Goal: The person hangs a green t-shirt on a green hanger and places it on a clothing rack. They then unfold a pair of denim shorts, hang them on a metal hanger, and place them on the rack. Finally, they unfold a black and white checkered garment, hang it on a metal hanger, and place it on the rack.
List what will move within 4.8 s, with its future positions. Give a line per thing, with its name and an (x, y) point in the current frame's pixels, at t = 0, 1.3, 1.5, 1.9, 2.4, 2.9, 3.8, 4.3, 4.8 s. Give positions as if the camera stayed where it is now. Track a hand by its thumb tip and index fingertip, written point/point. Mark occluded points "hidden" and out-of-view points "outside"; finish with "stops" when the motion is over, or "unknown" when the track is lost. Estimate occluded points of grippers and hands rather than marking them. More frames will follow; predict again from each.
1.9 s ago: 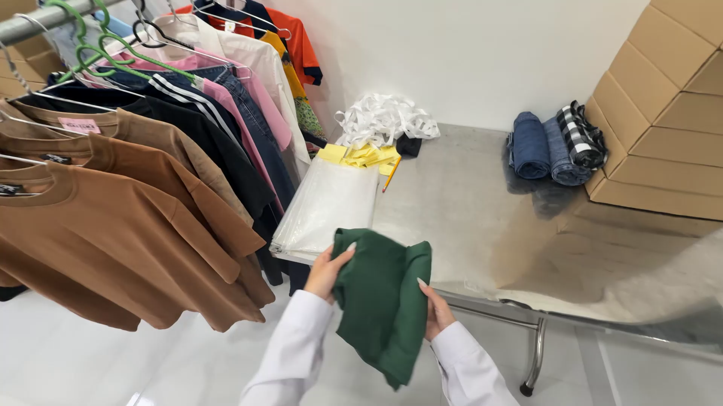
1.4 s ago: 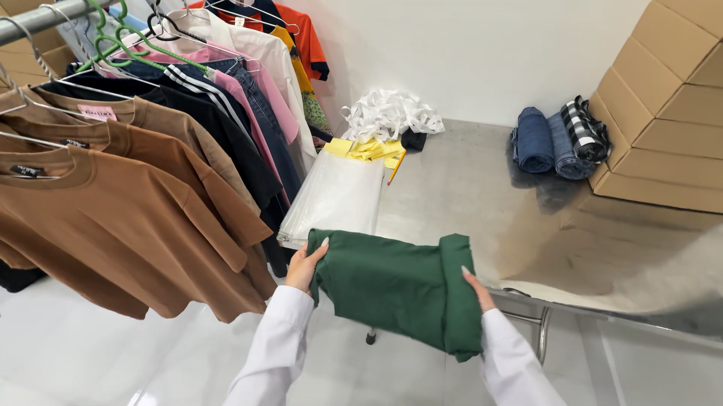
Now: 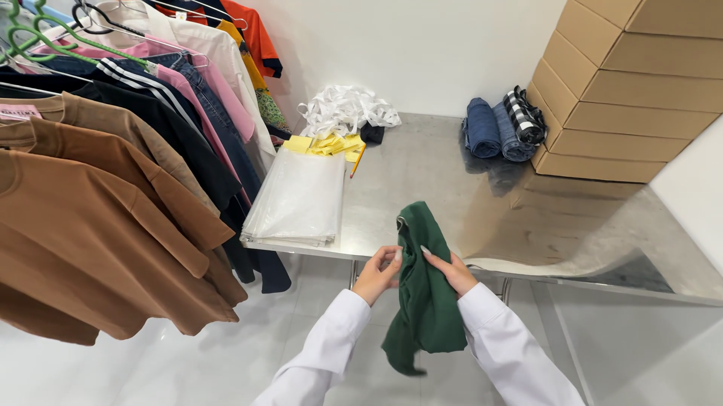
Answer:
dark green t-shirt: (425, 291) (352, 290) (319, 300) (258, 366) (228, 384) (158, 388) outside outside outside
green plastic hanger: hidden outside outside outside outside outside outside outside (109, 216)
left hand: (403, 253)/(404, 248) (258, 245)/(259, 235) (174, 266)/(181, 258) (181, 308)/(170, 308) (218, 368)/(219, 351) (58, 374)/(67, 349) outside outside (46, 366)/(59, 371)
right hand: (421, 253)/(423, 245) (439, 229)/(434, 222) (419, 224)/(414, 222) (300, 285)/(293, 274) (217, 319)/(209, 315) (241, 272)/(239, 282) outside outside (204, 279)/(213, 280)

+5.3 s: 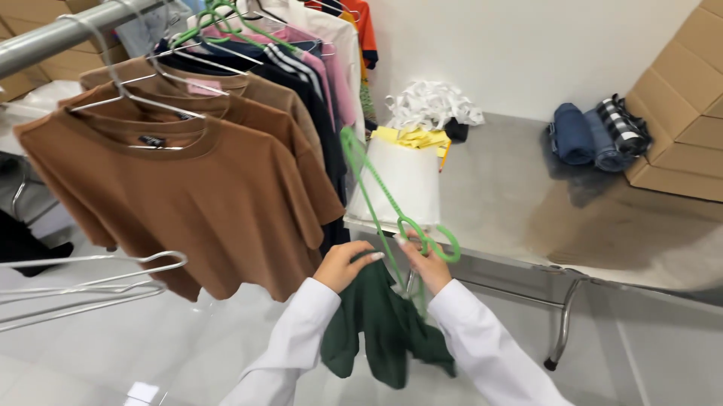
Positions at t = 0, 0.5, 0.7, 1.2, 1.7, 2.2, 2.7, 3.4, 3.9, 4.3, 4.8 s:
dark green t-shirt: (382, 325) (387, 323) (402, 324) (436, 338) (444, 332) (441, 306) (469, 309) (472, 323) (485, 327) (483, 313) (487, 313)
green plastic hanger: (395, 220) (483, 217) (493, 225) (508, 237) (491, 247) (474, 247) (494, 242) (505, 240) (504, 249) (510, 249) (521, 249)
left hand: (379, 255)/(376, 252) (412, 269)/(406, 269) (424, 269)/(419, 272) (446, 279)/(441, 285) (455, 265)/(451, 265) (395, 244)/(401, 249) (418, 269)/(427, 267) (421, 268)/(422, 265) (427, 296)/(411, 292) (406, 271)/(404, 269) (432, 260)/(432, 262)
right hand: (399, 243)/(401, 236) (500, 234)/(481, 254) (511, 239)/(489, 256) (525, 247)/(501, 262) (509, 255)/(487, 273) (481, 244)/(483, 259) (513, 237)/(507, 245) (516, 244)/(517, 245) (518, 250)/(518, 251) (521, 255)/(518, 257) (519, 256)/(521, 258)

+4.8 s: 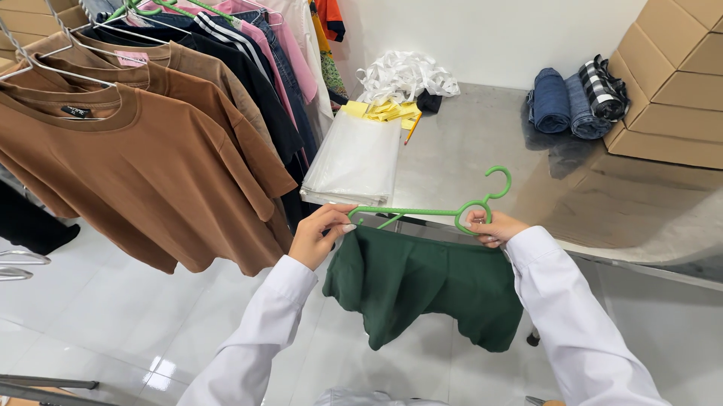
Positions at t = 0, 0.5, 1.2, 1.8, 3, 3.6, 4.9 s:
dark green t-shirt: (418, 280) (412, 285) (402, 287) (396, 276) (408, 276) (393, 276) (52, 201)
green plastic hanger: (458, 217) (447, 223) (430, 217) (393, 217) (420, 209) (393, 201) (56, 94)
left hand: (349, 225)/(349, 226) (353, 225)/(354, 227) (366, 242)/(358, 242) (350, 230)/(345, 228) (332, 224)/(329, 228) (319, 227)/(318, 225) (109, 175)/(102, 170)
right hand: (466, 226)/(469, 228) (455, 221)/(461, 234) (437, 209)/(438, 222) (472, 228)/(467, 228) (481, 222)/(479, 221) (455, 211)/(454, 210) (155, 136)/(156, 140)

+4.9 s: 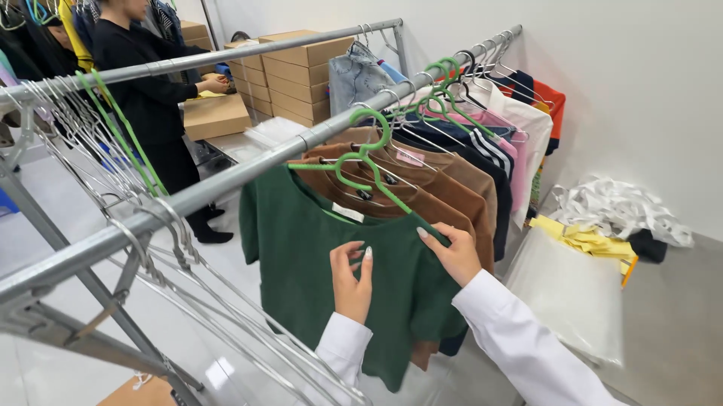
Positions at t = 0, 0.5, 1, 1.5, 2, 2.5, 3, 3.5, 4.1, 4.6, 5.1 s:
dark green t-shirt: (333, 271) (336, 261) (334, 240) stops
left hand: (368, 254)/(361, 245) (365, 248)/(366, 245) (521, 280)/(521, 276) outside outside outside outside outside outside outside outside/(594, 402)
right hand: (418, 232)/(416, 235) (423, 229)/(427, 217) (648, 313)/(635, 311) outside outside outside outside outside outside outside outside

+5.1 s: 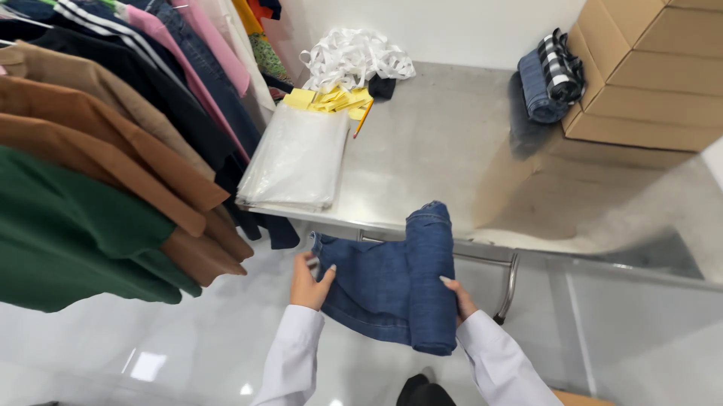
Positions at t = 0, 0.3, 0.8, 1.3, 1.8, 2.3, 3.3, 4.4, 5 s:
dark blue denim shorts: (409, 282) (398, 293) (338, 332) (305, 346) (336, 331) (320, 341) (305, 354) (277, 357) (307, 347)
left hand: (335, 268)/(313, 253) (362, 304)/(360, 303) (332, 313)/(350, 308) (329, 341)/(317, 301) (329, 310)/(342, 308) (321, 318)/(328, 291) (272, 302)/(323, 307) (275, 304)/(312, 294) (317, 308)/(308, 293)
right hand: (441, 277)/(431, 274) (422, 291)/(413, 291) (375, 304)/(360, 299) (332, 318)/(351, 284) (351, 297)/(361, 276) (352, 300)/(361, 277) (335, 297)/(342, 274) (308, 313)/(312, 286) (337, 307)/(323, 290)

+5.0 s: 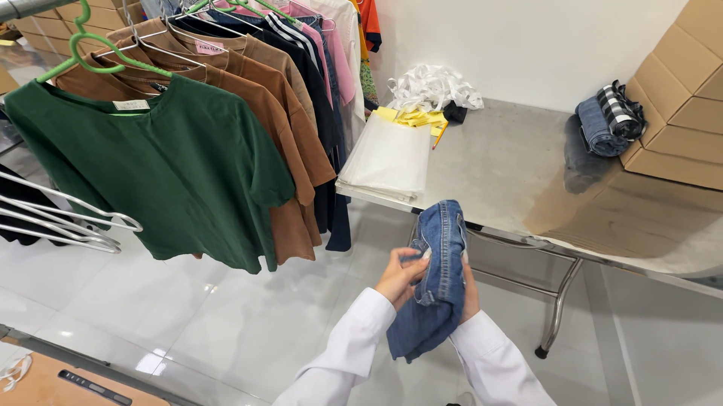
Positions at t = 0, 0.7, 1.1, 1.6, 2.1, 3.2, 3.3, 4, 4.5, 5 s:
dark blue denim shorts: (435, 276) (420, 302) (435, 293) (434, 281) (423, 316) (293, 319) (267, 323) (173, 326) (169, 325) (170, 308)
silver metal wire hanger: hidden hidden hidden hidden hidden outside outside outside outside (15, 149)
left hand: (430, 258)/(415, 251) (441, 247)/(437, 250) (422, 262)/(413, 256) (350, 230)/(350, 222) (331, 268)/(332, 256) (173, 284)/(182, 282) (157, 276)/(165, 275) (128, 246)/(140, 242) (133, 244)/(139, 238) (131, 238)/(147, 230)
right hand: (455, 254)/(434, 246) (425, 286)/(446, 242) (476, 256)/(481, 254) (540, 240)/(551, 241) (552, 287)/(556, 292) (393, 244)/(393, 247) (362, 239)/(359, 251) (208, 217)/(219, 212) (176, 221)/(186, 251) (179, 183)/(173, 211)

